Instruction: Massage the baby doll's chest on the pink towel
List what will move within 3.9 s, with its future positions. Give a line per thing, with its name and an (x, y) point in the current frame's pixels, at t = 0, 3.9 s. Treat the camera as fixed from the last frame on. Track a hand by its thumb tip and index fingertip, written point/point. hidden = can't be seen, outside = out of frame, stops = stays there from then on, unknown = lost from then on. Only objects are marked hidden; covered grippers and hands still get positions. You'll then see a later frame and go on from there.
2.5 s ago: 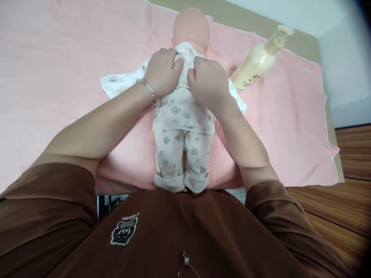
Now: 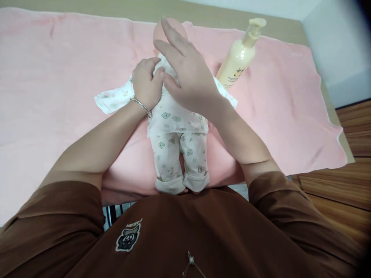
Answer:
baby doll in white patterned pajamas: (177, 110) (164, 105)
left hand: (162, 68)/(165, 61) (223, 121)/(266, 110)

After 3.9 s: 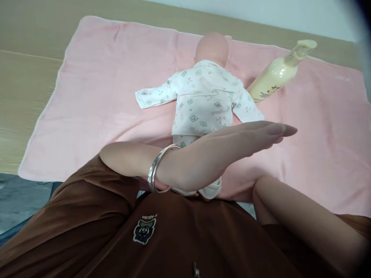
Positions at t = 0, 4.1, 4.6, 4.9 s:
left hand: (263, 139)/(312, 137) (254, 163)/(283, 99) (150, 37)/outside unknown

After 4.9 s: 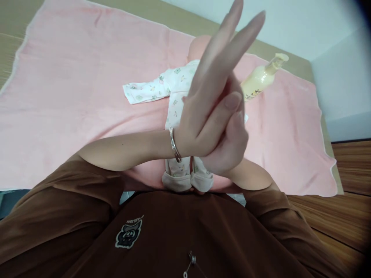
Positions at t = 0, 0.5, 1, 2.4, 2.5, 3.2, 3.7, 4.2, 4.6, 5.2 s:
baby doll in white patterned pajamas: (179, 112) (193, 113) (194, 111) stops

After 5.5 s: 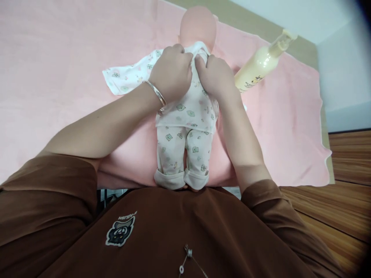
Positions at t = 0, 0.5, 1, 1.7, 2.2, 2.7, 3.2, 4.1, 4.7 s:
right hand: (199, 54)/(202, 68) (197, 56)/(199, 68) (192, 59)/(195, 65) (196, 55)/(200, 57) (198, 56)/(201, 56) (197, 62)/(197, 71) (196, 68)/(198, 73) (201, 63)/(199, 73) (198, 64)/(195, 69)

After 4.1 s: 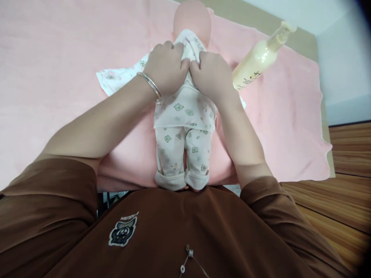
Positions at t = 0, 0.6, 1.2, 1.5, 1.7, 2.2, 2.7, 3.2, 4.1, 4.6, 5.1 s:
left hand: (187, 60)/(187, 60) (183, 56)/(180, 52) (184, 62)/(186, 62) (182, 58)/(182, 59) (181, 58)/(179, 53) (183, 58)/(182, 51) (184, 59)/(182, 55) (182, 58)/(179, 56) (175, 58)/(179, 51) stops
right hand: (197, 60)/(196, 70) (193, 60)/(191, 66) (196, 58)/(196, 63) (194, 59)/(192, 65) (196, 59)/(195, 55) (192, 58)/(194, 61) (193, 57)/(195, 60) (193, 58)/(195, 57) (196, 68)/(185, 37) (204, 59)/(201, 21) (198, 69)/(187, 33)

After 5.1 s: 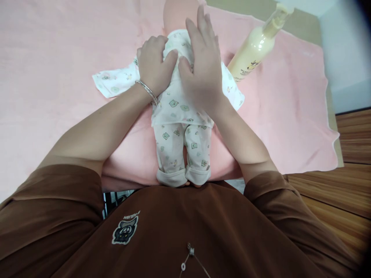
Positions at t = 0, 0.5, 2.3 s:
baby doll in white patterned pajamas: (182, 91) (182, 92) (180, 99)
left hand: (169, 56)/(172, 47) (168, 55)/(172, 49) outside
right hand: (191, 64)/(177, 27) (186, 70)/(178, 43) outside/(259, 6)

